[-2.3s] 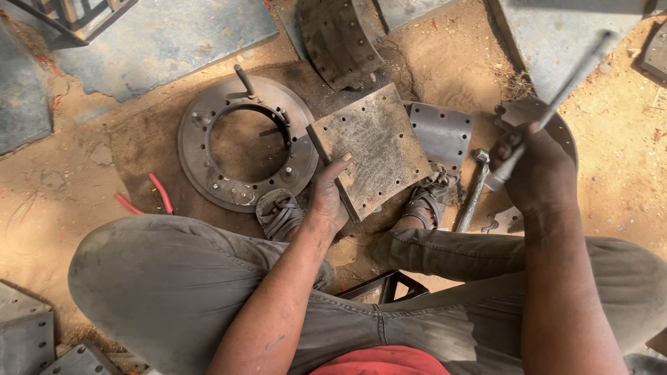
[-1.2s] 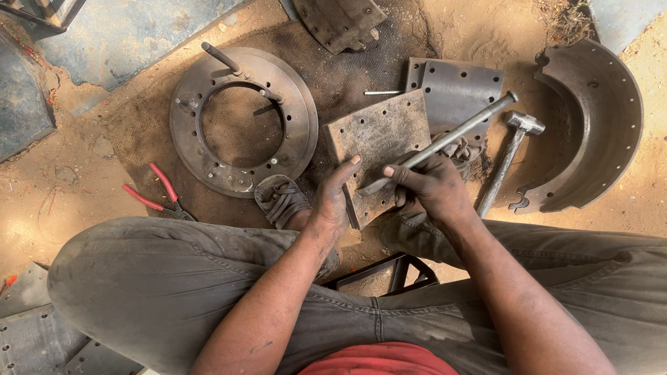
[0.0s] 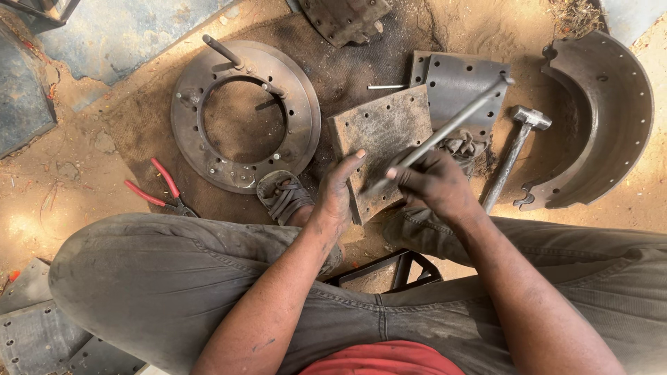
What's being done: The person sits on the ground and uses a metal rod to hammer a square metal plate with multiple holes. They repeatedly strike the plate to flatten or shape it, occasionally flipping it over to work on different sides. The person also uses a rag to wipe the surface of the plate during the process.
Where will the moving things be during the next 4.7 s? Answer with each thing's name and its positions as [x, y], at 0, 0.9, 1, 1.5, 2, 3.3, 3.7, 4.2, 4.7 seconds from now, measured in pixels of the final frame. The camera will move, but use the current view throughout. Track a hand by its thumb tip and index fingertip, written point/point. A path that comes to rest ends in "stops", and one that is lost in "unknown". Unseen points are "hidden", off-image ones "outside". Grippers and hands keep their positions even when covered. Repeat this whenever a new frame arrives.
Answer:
square curved plate with holes: [382, 149] [366, 144] [366, 143] [358, 143] [357, 141] [397, 180] stops
metal chisel rod: [438, 136] [476, 122] [476, 124] [457, 131] [469, 122] [475, 112] [485, 111] [483, 112] [477, 115]
left hand: [360, 158]/[361, 151] [341, 151]/[349, 145] [341, 149]/[347, 143] [336, 149]/[346, 142] [333, 147]/[344, 143] [379, 177]/[383, 176] [383, 191]/[383, 181] [378, 192]/[377, 180] [377, 193]/[376, 186]
right hand: [391, 174]/[392, 176] [416, 149]/[423, 157] [418, 150]/[423, 160] [407, 160]/[415, 165] [418, 152]/[422, 157] [410, 141]/[411, 146] [414, 142]/[412, 143] [417, 140]/[415, 142] [412, 147]/[415, 151]

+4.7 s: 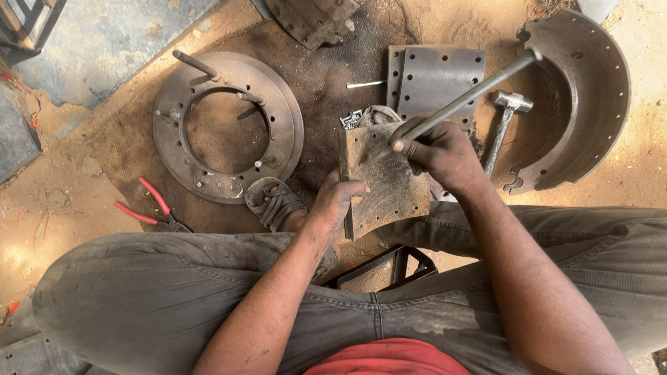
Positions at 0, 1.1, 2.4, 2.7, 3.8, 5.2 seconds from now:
square curved plate with holes: [384, 179] [381, 170] [366, 154] [365, 155] [356, 145] [371, 156]
metal chisel rod: [453, 106] [477, 82] [456, 95] [449, 92] [443, 155] [453, 147]
left hand: [365, 192]/[365, 185] [360, 187]/[360, 180] [348, 177]/[349, 170] [348, 175]/[345, 171] [335, 159]/[338, 153] [349, 167]/[347, 169]
right hand: [392, 144]/[396, 148] [413, 120]/[414, 122] [404, 134]/[403, 136] [399, 138]/[401, 145] [380, 184]/[369, 185] [403, 128]/[394, 125]

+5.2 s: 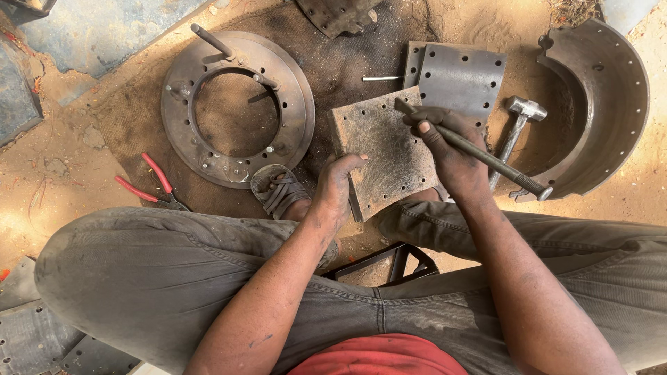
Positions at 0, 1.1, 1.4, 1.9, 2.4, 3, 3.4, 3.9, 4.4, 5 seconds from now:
square curved plate with holes: [385, 152] [376, 147] [374, 146] [363, 134] [358, 132] [356, 130] [364, 132] [383, 141] [380, 138] [382, 146]
metal chisel rod: [471, 149] [487, 142] [451, 162] [495, 132] [459, 179] [484, 159] [487, 142] [491, 137] [498, 140] [487, 136]
left hand: [362, 161]/[359, 164] [354, 157]/[354, 163] [355, 157]/[353, 163] [341, 152]/[344, 150] [338, 148]/[341, 141] [334, 148]/[338, 144] [339, 148]/[342, 144] [345, 142]/[349, 134] [304, 128]/[334, 123] [332, 137]/[338, 137]
right hand: [422, 126]/[413, 122] [440, 121]/[429, 117] [403, 145]/[397, 140] [435, 127]/[424, 131] [401, 166]/[390, 166] [424, 173]/[408, 173] [459, 103]/[463, 84] [459, 112]/[432, 126] [473, 110]/[442, 126] [464, 109]/[436, 126]

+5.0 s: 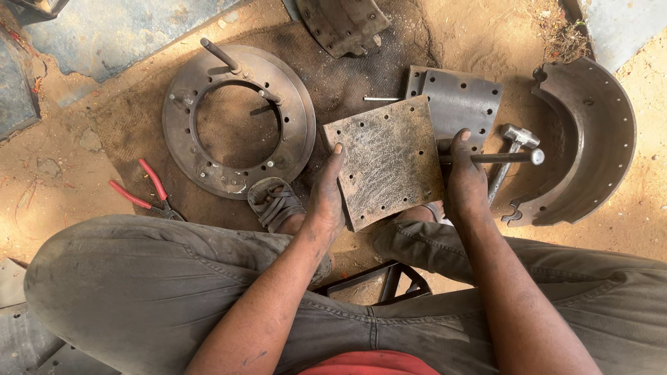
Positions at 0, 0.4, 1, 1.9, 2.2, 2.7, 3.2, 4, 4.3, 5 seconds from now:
square curved plate with holes: [385, 162] [387, 160] [389, 160] [363, 184] [330, 189] [318, 192] [330, 192] [330, 195] [335, 200] [344, 198]
metal chisel rod: [488, 158] [487, 151] [503, 162] [471, 192] [469, 192] [479, 173] [460, 177] [451, 211] stops
left hand: [337, 152]/[341, 150] [340, 149]/[341, 149] [317, 146]/[340, 136] [319, 145]/[325, 151] [322, 153]/[367, 160] [328, 158]/[381, 186] [332, 170]/[383, 192] [345, 180]/[382, 189] [356, 188]/[391, 183] [354, 179]/[393, 186]
right hand: [466, 131]/[438, 145] [464, 129]/[437, 144] [476, 132]/[447, 145] [410, 174]/[394, 178] [422, 167]/[395, 172] [464, 143]/[428, 150] [410, 188]/[403, 186] [393, 212]/[386, 213] [396, 220]/[389, 218] [398, 221]/[388, 219]

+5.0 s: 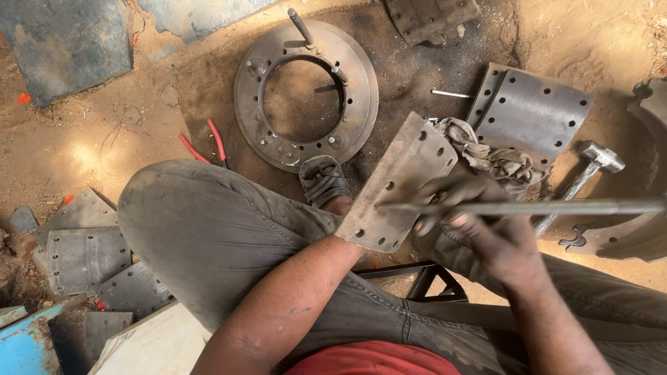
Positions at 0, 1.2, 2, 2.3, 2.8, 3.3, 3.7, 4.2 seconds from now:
square curved plate with holes: [396, 182] [427, 203] [433, 221] [431, 220] [431, 218] [432, 216] stops
metal chisel rod: [521, 208] [648, 150] [639, 126] [594, 132] [622, 125] [621, 125] [567, 145] [533, 165]
left hand: [411, 165]/[449, 179] [422, 164]/[416, 179] [432, 177]/[415, 191] [433, 176]/[416, 191] stops
right hand: [459, 208]/[449, 205] [616, 145]/[618, 130] [572, 142]/[572, 125] [541, 151]/[543, 134] [556, 144]/[557, 133] [551, 150]/[557, 134] [514, 165]/[516, 155] [482, 198]/[482, 183]

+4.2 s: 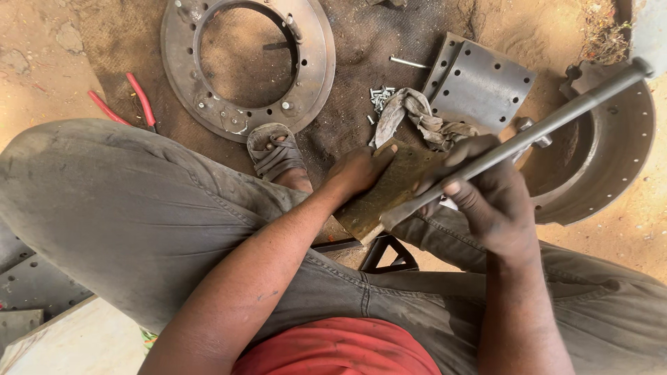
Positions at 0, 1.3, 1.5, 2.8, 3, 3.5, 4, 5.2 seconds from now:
square curved plate with holes: [388, 190] [394, 181] [390, 173] [422, 139] [414, 155] [383, 183] [371, 177] [361, 174]
metal chisel rod: [513, 146] [570, 136] [574, 110] [461, 86] [454, 96] [435, 119] [417, 142] [466, 136]
left hand: [395, 148]/[377, 166] [392, 142]/[376, 157] [392, 133]/[379, 149] [388, 89]/[417, 86] [385, 89]/[410, 73] [352, 77]/[372, 115] [368, 96]/[360, 131] [382, 142]/[404, 135]
right hand: [458, 179]/[458, 163] [569, 124]/[575, 114] [524, 139]/[521, 124] [468, 120]/[444, 125] [442, 134]/[416, 138] [407, 149]/[383, 165] [400, 162]/[409, 155] [433, 141]/[442, 142]

